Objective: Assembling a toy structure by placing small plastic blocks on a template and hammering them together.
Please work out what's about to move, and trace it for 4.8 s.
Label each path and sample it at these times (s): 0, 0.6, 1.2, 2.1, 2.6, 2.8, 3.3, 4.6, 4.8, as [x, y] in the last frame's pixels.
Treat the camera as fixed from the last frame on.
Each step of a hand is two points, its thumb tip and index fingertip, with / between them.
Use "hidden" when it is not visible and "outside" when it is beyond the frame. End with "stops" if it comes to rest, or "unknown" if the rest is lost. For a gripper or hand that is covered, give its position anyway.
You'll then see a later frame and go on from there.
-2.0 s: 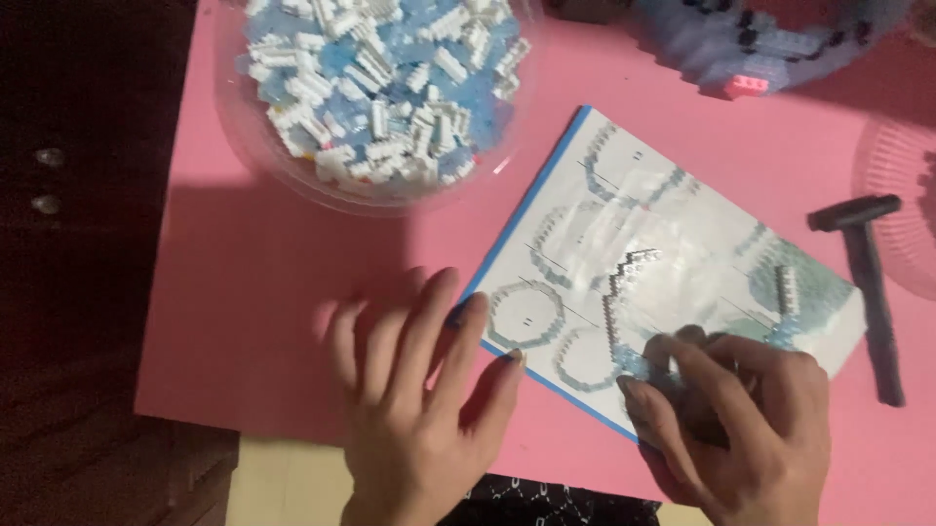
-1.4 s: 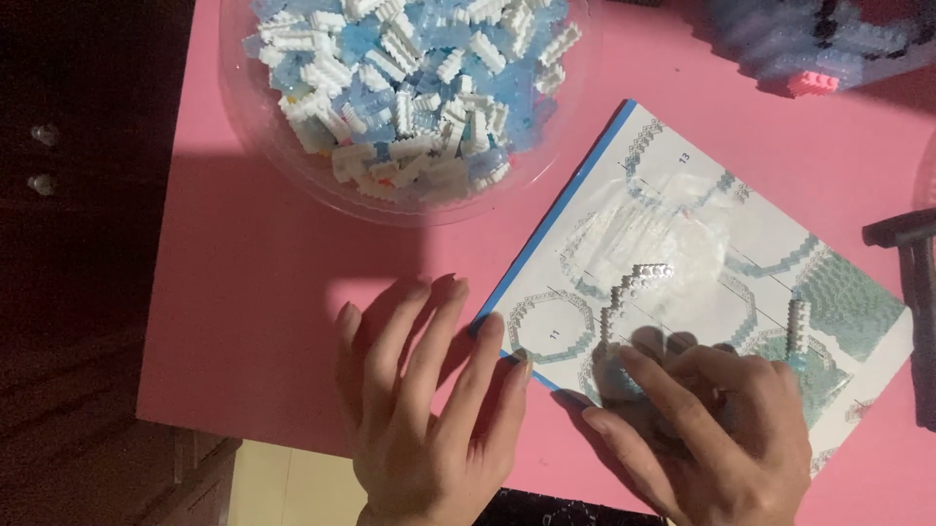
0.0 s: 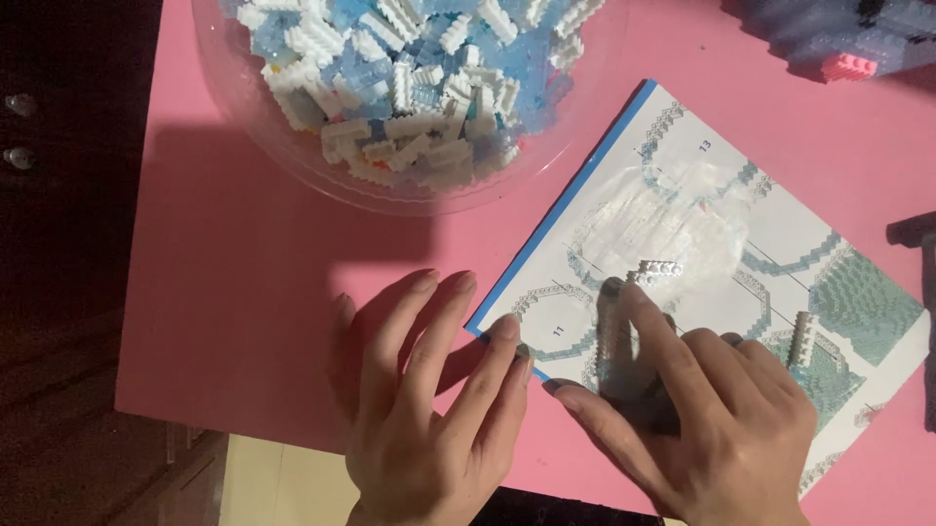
blue and white block ring: [614, 324] [605, 329] [600, 331] [599, 335] [599, 335] [599, 335] [599, 335] [673, 444] [680, 448]
small white block: hidden hidden hidden hidden hidden hidden hidden [681, 196] [680, 241]
left hand: [520, 353]/[506, 323] [518, 357]/[506, 315] [524, 361]/[513, 317] [525, 360]/[522, 306] [530, 360]/[530, 306] [529, 362]/[533, 306] [615, 453]/[566, 330] [601, 434]/[571, 389] [612, 442]/[588, 378]
right hand: [570, 395]/[638, 299] [567, 395]/[629, 316] [575, 392]/[644, 312] [568, 394]/[650, 300] [568, 393]/[653, 303] [569, 391]/[666, 291] [586, 425]/[636, 318] [722, 210]/[718, 177] [711, 307]/[692, 271]

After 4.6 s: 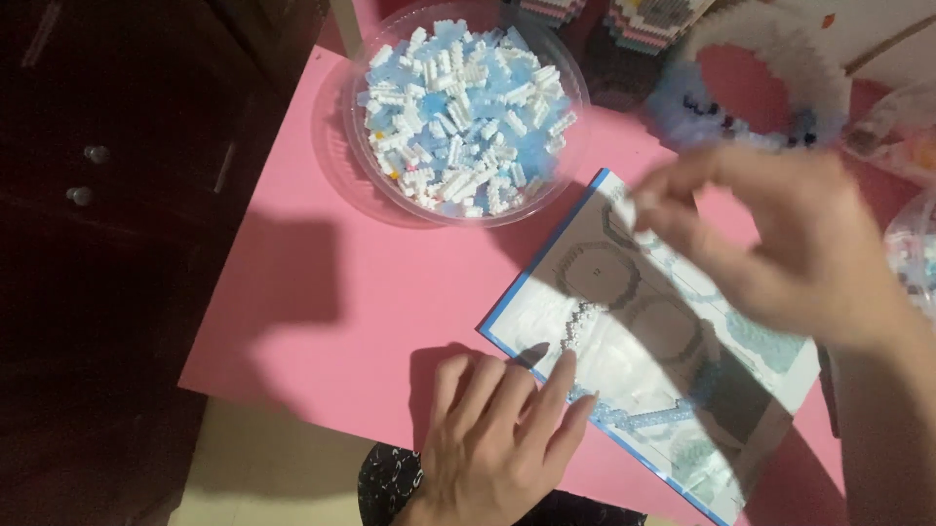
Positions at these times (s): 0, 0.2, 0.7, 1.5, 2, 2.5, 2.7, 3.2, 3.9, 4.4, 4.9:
small black toy hammer: [812, 308] [812, 308] [812, 308] [812, 308] [812, 308] [812, 308] [812, 308] [812, 308] [812, 308] [823, 330] [821, 334]
blue and white block ring: [641, 416] [645, 415] [659, 411] [652, 414] [657, 416] [658, 415] [655, 413] [659, 411] [664, 417] [663, 420] [669, 427]
small white block: [629, 209] [632, 247] [637, 314] [625, 310] [625, 306] [611, 301] [611, 298] [613, 300] [616, 303] stops
left hand: [586, 399]/[565, 356] [595, 401]/[577, 344] [600, 392]/[579, 325] [594, 401]/[586, 325] [592, 403]/[590, 311] [593, 402]/[589, 315] [593, 400]/[592, 312] [595, 395]/[619, 303] [600, 392]/[613, 296] [604, 398]/[590, 328] [605, 404]/[594, 333]
right hand: [652, 216]/[647, 198] [658, 306]/[643, 278] [651, 333]/[647, 287] [657, 336]/[639, 297] [654, 321]/[646, 291] [634, 315]/[630, 292] [638, 311]/[632, 287] [626, 307]/[627, 281] [622, 312]/[624, 280] [846, 443]/[864, 437] [828, 440]/[840, 445]

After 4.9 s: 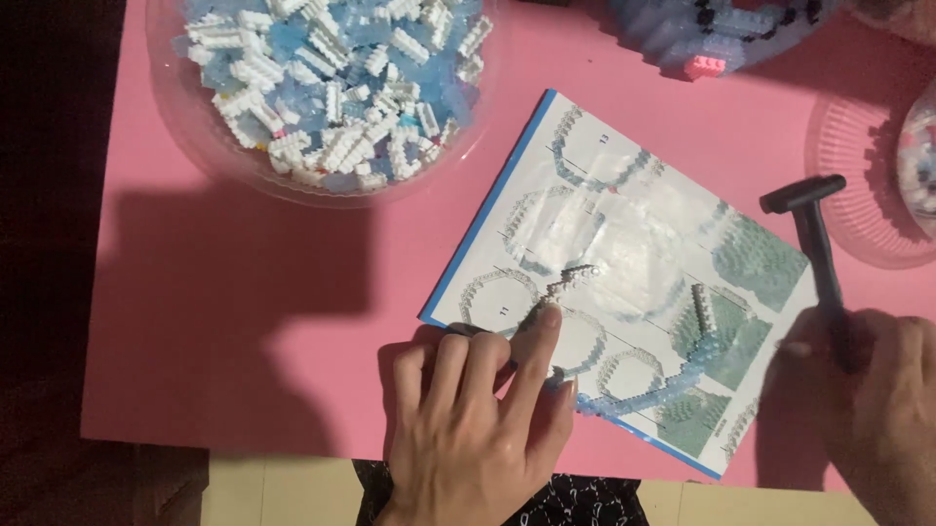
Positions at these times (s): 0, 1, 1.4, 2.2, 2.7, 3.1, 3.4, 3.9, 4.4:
small black toy hammer: [816, 251] [708, 334] [666, 311] [840, 238] [791, 245] stops
blue and white block ring: [643, 399] [596, 400] [607, 399] [615, 414] [620, 433] [602, 445] [596, 445] [609, 444] [623, 433]
small white block: hidden hidden hidden hidden hidden [282, 159] [281, 152] [603, 281] [594, 289]
left hand: [567, 387]/[546, 311] [563, 382]/[538, 305] [564, 380]/[539, 305] [541, 402]/[531, 291] [542, 386]/[529, 295] [544, 382]/[520, 302] [540, 377]/[518, 300] [538, 358]/[519, 311] [539, 353]/[533, 309]
right hand: [823, 367]/[836, 370] [755, 392]/[752, 383] [723, 383]/[737, 370] [781, 352]/[793, 348] [740, 287]/[753, 252] [349, 182]/[305, 142] [348, 164]/[344, 131] [653, 308]/[638, 275] [626, 316]/[627, 269]

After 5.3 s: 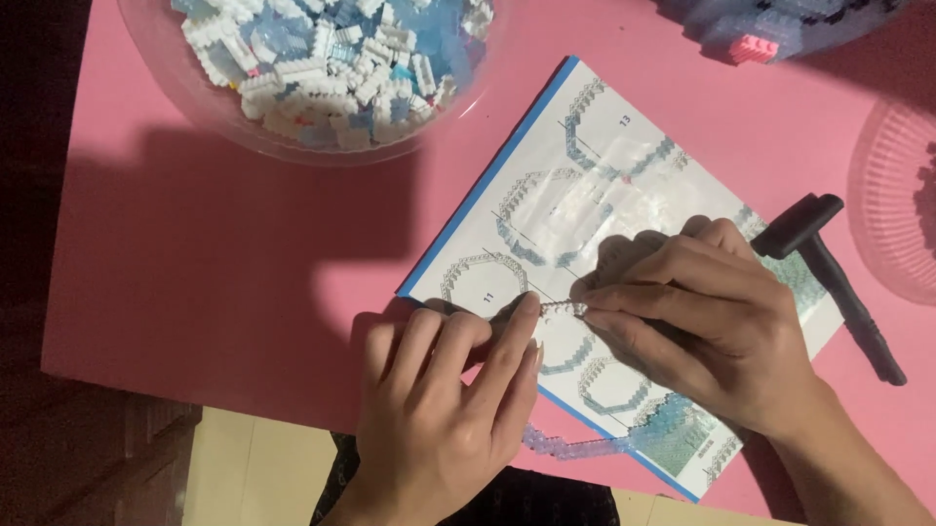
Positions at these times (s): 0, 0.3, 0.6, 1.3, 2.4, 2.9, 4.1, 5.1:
small black toy hammer: [829, 275] [829, 275] [829, 275] [822, 287] [684, 347] [750, 167] stops
blue and white block ring: [600, 446] [594, 445] [595, 446] [598, 462] [578, 464] [575, 494] [578, 463] [593, 434]
left hand: [533, 348]/[529, 297] [530, 348]/[530, 299] [532, 345]/[532, 296] [531, 355]/[529, 302] [532, 356]/[523, 307] [525, 376]/[511, 324] [511, 353]/[508, 307] [516, 339]/[525, 298]
right hand: [596, 331]/[590, 297] [591, 326]/[591, 298] [584, 331]/[598, 302] [849, 385]/[883, 377] [724, 422]/[740, 420] [709, 283]/[724, 273] [614, 298]/[627, 263] [610, 309]/[618, 287]

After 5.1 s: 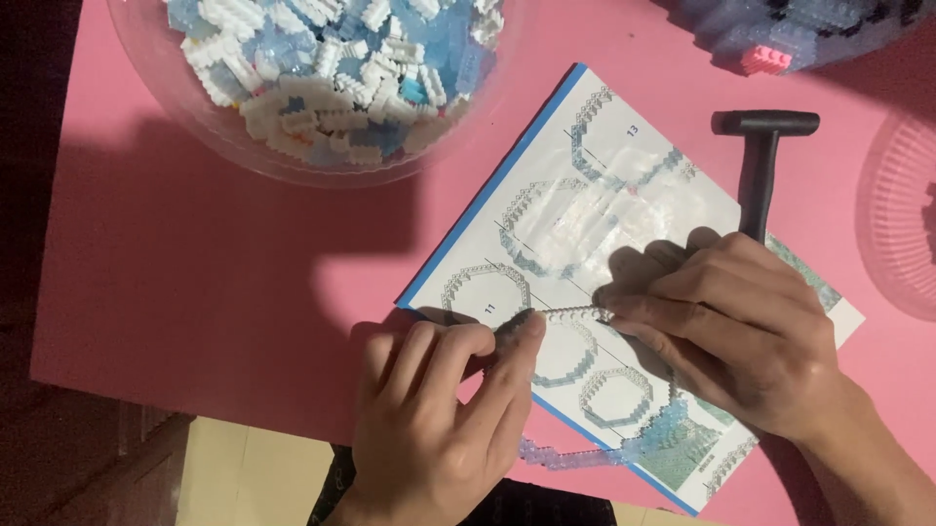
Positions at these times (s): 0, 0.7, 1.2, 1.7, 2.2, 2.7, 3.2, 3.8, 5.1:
small black toy hammer: [758, 178] [758, 178] [758, 178] [767, 212] [743, 372] [674, 348] [801, 265] hidden [802, 245]
blue and white block ring: [600, 456] [597, 457] [596, 455] [596, 475] [584, 482] [589, 481] [589, 483] [595, 509] [628, 504]
left hand: [522, 355]/[532, 315] [521, 357]/[531, 316] [521, 351]/[534, 316] [518, 363]/[534, 327] [515, 369]/[532, 327] [520, 367]/[535, 326] [522, 374]/[525, 328] [520, 392]/[526, 344] [546, 369]/[503, 384]
right hand: [617, 325]/[626, 304] [608, 326]/[616, 291] [618, 339]/[627, 299] [808, 273]/[834, 266] [742, 430]/[747, 387] [727, 410]/[721, 382] [831, 348]/[843, 332] [516, 194]/[516, 130] [734, 376]/[764, 365]

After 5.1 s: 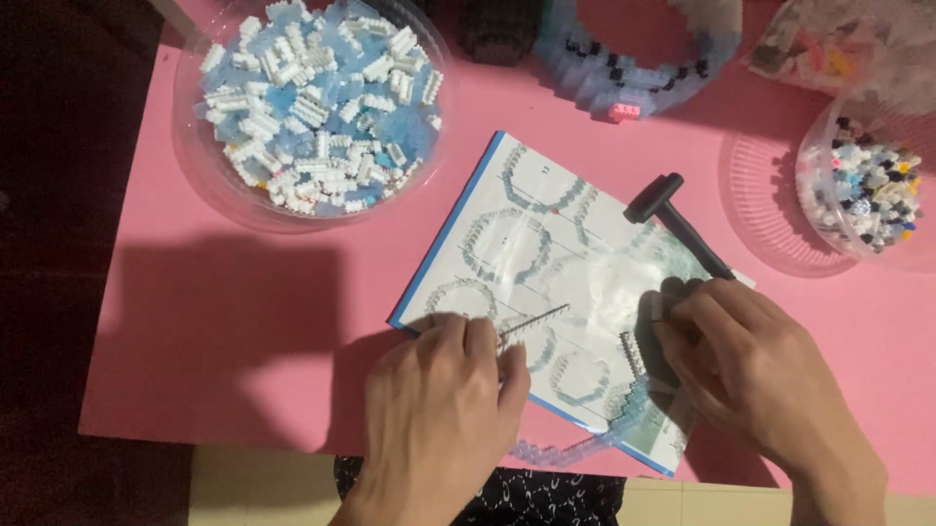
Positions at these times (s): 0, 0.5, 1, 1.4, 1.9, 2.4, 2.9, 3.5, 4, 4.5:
blue and white block ring: [592, 443] [625, 474] [658, 401] [622, 388] [575, 394] [599, 378] [599, 372] stops
small white block: [557, 311] [546, 308] [535, 305] [526, 303] [523, 302] [523, 302] hidden hidden hidden hidden
small white block: hidden hidden hidden hidden hidden [548, 299] [529, 289] stops
left hand: [512, 349]/[480, 366] [512, 393]/[483, 422] [506, 375]/[479, 408] [561, 404]/[518, 407] [534, 378]/[509, 317] [539, 368]/[512, 312] stops
right hand: [666, 340]/[684, 325] [659, 322]/[666, 289] [682, 332]/[677, 293] [687, 313]/[706, 312] [569, 330]/[587, 295] [570, 339]/[547, 284] [548, 323]/[539, 270] [544, 316]/[536, 267] stops

